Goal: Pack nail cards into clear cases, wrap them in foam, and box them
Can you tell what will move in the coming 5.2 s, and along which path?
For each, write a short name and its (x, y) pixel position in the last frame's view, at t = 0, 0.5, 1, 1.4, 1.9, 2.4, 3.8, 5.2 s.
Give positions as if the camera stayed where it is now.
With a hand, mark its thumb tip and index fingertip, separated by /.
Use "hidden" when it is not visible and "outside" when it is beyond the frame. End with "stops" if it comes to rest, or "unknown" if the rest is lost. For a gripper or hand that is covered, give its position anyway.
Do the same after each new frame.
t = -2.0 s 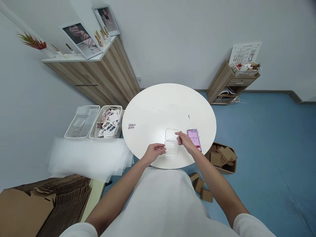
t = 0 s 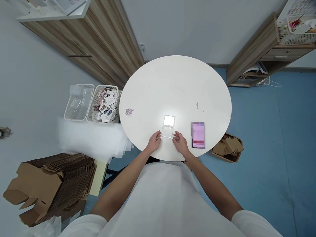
card of purple press-on nails: (129, 112) (129, 112) (129, 112) (129, 112) (130, 112) (130, 112) (167, 137) (168, 133)
left hand: (160, 139)/(160, 131) (157, 139)/(158, 133) (132, 128)/(134, 123) (125, 117)/(125, 110) (126, 117)/(128, 108) (126, 117)/(127, 109) (162, 141)/(164, 131) (163, 137)/(165, 127)
right hand: (174, 140)/(176, 132) (172, 138)/(177, 129) (150, 132)/(154, 122) (135, 121)/(136, 113) (133, 117)/(135, 109) (133, 117)/(134, 109) (169, 143)/(172, 132) (170, 139)/(172, 128)

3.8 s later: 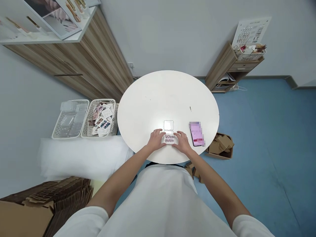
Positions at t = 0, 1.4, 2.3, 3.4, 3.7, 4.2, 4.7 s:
clear plastic hinged case: (169, 129) (169, 129) (168, 131) (172, 139) (177, 141) (178, 141) (178, 145)
card of purple press-on nails: (169, 139) (169, 136) (169, 135) (172, 145) (176, 146) (178, 149) (177, 149)
left hand: (165, 144)/(166, 134) (165, 141)/(165, 132) (165, 140)/(163, 133) (166, 145)/(169, 142) (170, 147)/(171, 143) (171, 150)/(172, 146) (171, 150)/(172, 146)
right hand: (172, 145)/(174, 134) (172, 141)/(172, 131) (175, 138)/(175, 130) (178, 149)/(178, 137) (183, 146)/(181, 135) (185, 137)/(184, 132) (186, 140)/(185, 137)

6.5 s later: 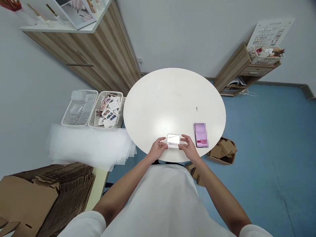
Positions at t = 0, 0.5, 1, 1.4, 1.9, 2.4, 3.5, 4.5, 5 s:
clear plastic hinged case: (173, 141) (146, 131) (134, 122) (133, 117) stops
card of purple press-on nails: (173, 142) (146, 131) (134, 122) (133, 118) stops
white foam wrap sheet: hidden hidden hidden hidden hidden hidden (84, 144) (72, 147) (72, 147)
left hand: (168, 145)/(165, 138) (140, 136)/(141, 129) (130, 125)/(130, 120) (130, 121)/(129, 116) (129, 125)/(126, 118) (121, 151)/(120, 147) (108, 159)/(105, 152) (91, 154)/(95, 152) (93, 157)/(95, 152)
right hand: (180, 145)/(182, 136) (151, 138)/(150, 127) (136, 127)/(137, 116) (135, 122)/(136, 112) (136, 125)/(137, 114) (137, 143)/(134, 136) (106, 146)/(107, 137) (90, 158)/(86, 150) (87, 151)/(87, 152)

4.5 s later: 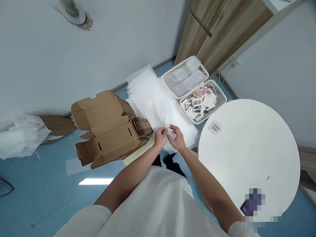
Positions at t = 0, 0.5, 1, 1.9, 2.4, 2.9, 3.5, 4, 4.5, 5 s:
white foam wrap sheet: (158, 109) (158, 108) (160, 110) (217, 143) (226, 159) (218, 157) (221, 158) stops
right hand: (169, 135)/(170, 126) (171, 127)/(168, 127) (179, 127)/(174, 124) (256, 187)/(257, 185) (253, 199)/(252, 197) (243, 192)/(241, 190) (238, 197)/(239, 191) (228, 195)/(227, 189) (234, 175)/(234, 168) (222, 144)/(224, 135)

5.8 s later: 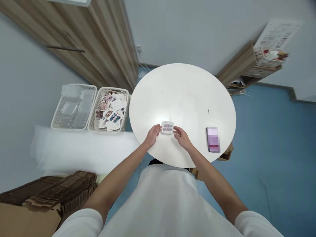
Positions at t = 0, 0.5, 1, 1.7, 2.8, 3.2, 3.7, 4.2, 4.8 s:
clear plastic hinged case: (167, 128) (183, 142) (183, 143) (183, 143) (184, 146) (182, 145) hidden hidden hidden
card of purple press-on nails: (167, 128) (183, 143) (183, 144) (183, 144) hidden hidden hidden hidden hidden
white foam wrap sheet: (182, 128) (182, 128) (182, 128) (179, 124) (179, 125) (180, 125) (178, 133) stops
left hand: (158, 128)/(160, 126) (178, 140)/(179, 139) (175, 161)/(176, 154) (173, 151)/(174, 151) (180, 156)/(184, 151) (178, 155)/(181, 149) (176, 163)/(179, 157) (178, 152)/(180, 150) (174, 142)/(174, 138)
right hand: (176, 136)/(174, 127) (191, 152)/(188, 143) (188, 161)/(187, 156) (192, 152)/(190, 154) (192, 149)/(191, 146) (183, 156)/(184, 149) (183, 164)/(183, 157) (186, 154)/(185, 149) (187, 142)/(186, 138)

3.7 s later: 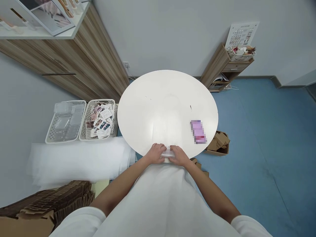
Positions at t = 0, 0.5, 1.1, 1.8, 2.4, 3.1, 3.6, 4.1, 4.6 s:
left hand: (163, 157)/(166, 152) (164, 147)/(166, 145) (160, 139)/(161, 135) (162, 147)/(165, 140) (161, 137)/(161, 135) (163, 143)/(166, 136) (161, 140)/(169, 134) (164, 144)/(168, 136) (157, 137)/(147, 135)
right hand: (170, 157)/(170, 151) (171, 147)/(170, 143) (172, 137)/(172, 133) (171, 147)/(170, 141) (172, 136)/(172, 134) (171, 139)/(173, 129) (176, 135)/(184, 131) (169, 131)/(169, 130) (170, 137)/(168, 131)

